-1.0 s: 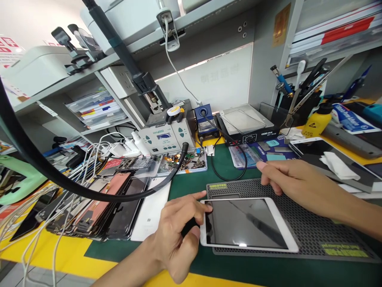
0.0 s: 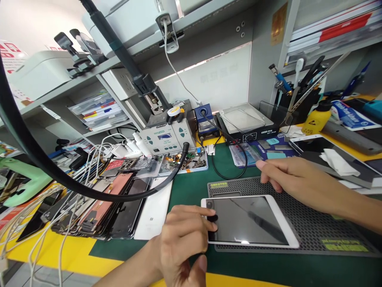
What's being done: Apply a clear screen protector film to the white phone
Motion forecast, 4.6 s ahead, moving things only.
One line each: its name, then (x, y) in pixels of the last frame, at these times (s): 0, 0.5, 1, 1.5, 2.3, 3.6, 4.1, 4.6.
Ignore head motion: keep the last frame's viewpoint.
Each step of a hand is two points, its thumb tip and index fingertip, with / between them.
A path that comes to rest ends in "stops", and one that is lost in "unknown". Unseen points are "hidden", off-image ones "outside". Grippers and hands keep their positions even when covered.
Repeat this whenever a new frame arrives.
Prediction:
left hand: (203, 256)/(205, 258) (206, 273)/(206, 280) (208, 270)/(212, 266) (207, 246)/(214, 242) (204, 244)/(217, 231) (206, 257)/(217, 249) (210, 272)/(216, 272) (214, 273)/(220, 267)

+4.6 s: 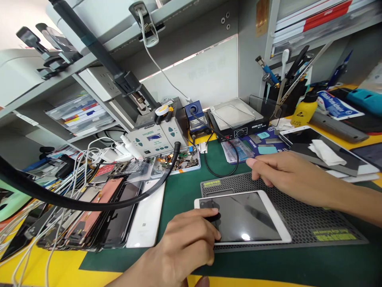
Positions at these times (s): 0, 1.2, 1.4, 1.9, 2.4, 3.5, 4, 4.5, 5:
left hand: (206, 280)/(212, 272) (201, 262)/(223, 234) (204, 268)/(225, 234) (217, 282)/(224, 264) (215, 269)/(221, 282) (203, 265)/(233, 233) (211, 241)/(227, 213) (217, 242)/(234, 207) (215, 249)/(241, 215)

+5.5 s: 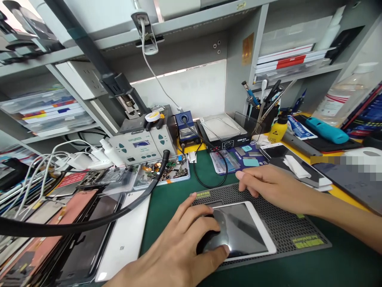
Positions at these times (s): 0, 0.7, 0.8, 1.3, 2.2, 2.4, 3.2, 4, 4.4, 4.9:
left hand: (217, 270)/(231, 251) (200, 256)/(232, 228) (202, 254)/(231, 224) (207, 242)/(225, 214) (212, 270)/(237, 247) (213, 269)/(238, 252) (207, 240)/(228, 217) (214, 253)/(235, 223) (221, 265)/(242, 248) (219, 262)/(244, 252)

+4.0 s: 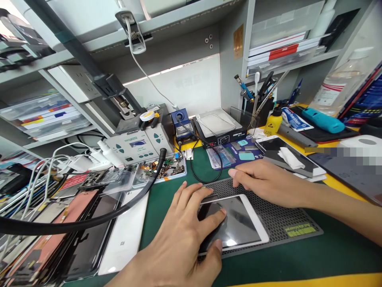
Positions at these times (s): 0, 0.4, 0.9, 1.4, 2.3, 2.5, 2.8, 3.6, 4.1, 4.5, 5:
left hand: (208, 245)/(228, 215) (214, 255)/(235, 238) (212, 253)/(236, 242) (209, 236)/(231, 213) (210, 231)/(224, 207) (213, 234)/(225, 210) (219, 240)/(234, 213) (215, 257)/(236, 242) (223, 257)/(244, 238) (217, 240)/(244, 221) (212, 216)/(231, 204)
right hand: (230, 172)/(236, 190) (230, 173)/(237, 190) (230, 175)/(238, 191) (231, 175)/(239, 191) (231, 175)/(240, 192) (231, 175)/(238, 192) (231, 175)/(238, 191) (232, 173)/(239, 191) (231, 175)/(239, 191) (232, 175)/(240, 192) (234, 174)/(244, 192)

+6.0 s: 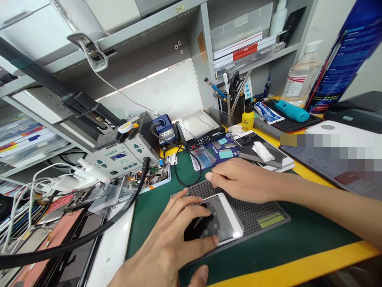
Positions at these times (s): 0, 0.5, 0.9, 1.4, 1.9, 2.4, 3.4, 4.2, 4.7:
left hand: (200, 260)/(223, 243) (198, 243)/(225, 225) (198, 224)/(217, 209) (198, 225)/(211, 204) (208, 229)/(218, 205) (213, 249)/(228, 225) (208, 254)/(237, 236) (201, 220)/(220, 206) (200, 217)/(214, 201)

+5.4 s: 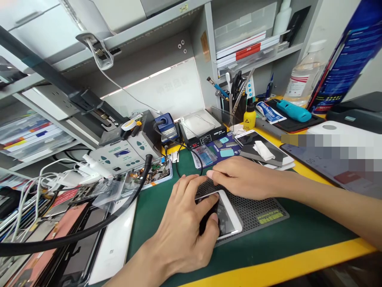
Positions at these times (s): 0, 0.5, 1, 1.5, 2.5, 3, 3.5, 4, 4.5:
white cleaning wipe: (263, 151) (263, 151) (263, 151) (263, 151) (263, 151) (267, 152) (238, 145) (139, 205) (140, 196)
left hand: (213, 217)/(223, 199) (218, 229)/(228, 207) (219, 249)/(235, 233) (217, 233)/(241, 221) (177, 188)/(177, 187) unknown
right hand: (210, 172)/(225, 188) (209, 172)/(228, 184) (209, 171)/(223, 186) (210, 172)/(230, 185) (236, 115)/(241, 139) (264, 146)/(285, 149) (239, 145)/(254, 145) (145, 208)/(152, 189) (146, 195)/(149, 198)

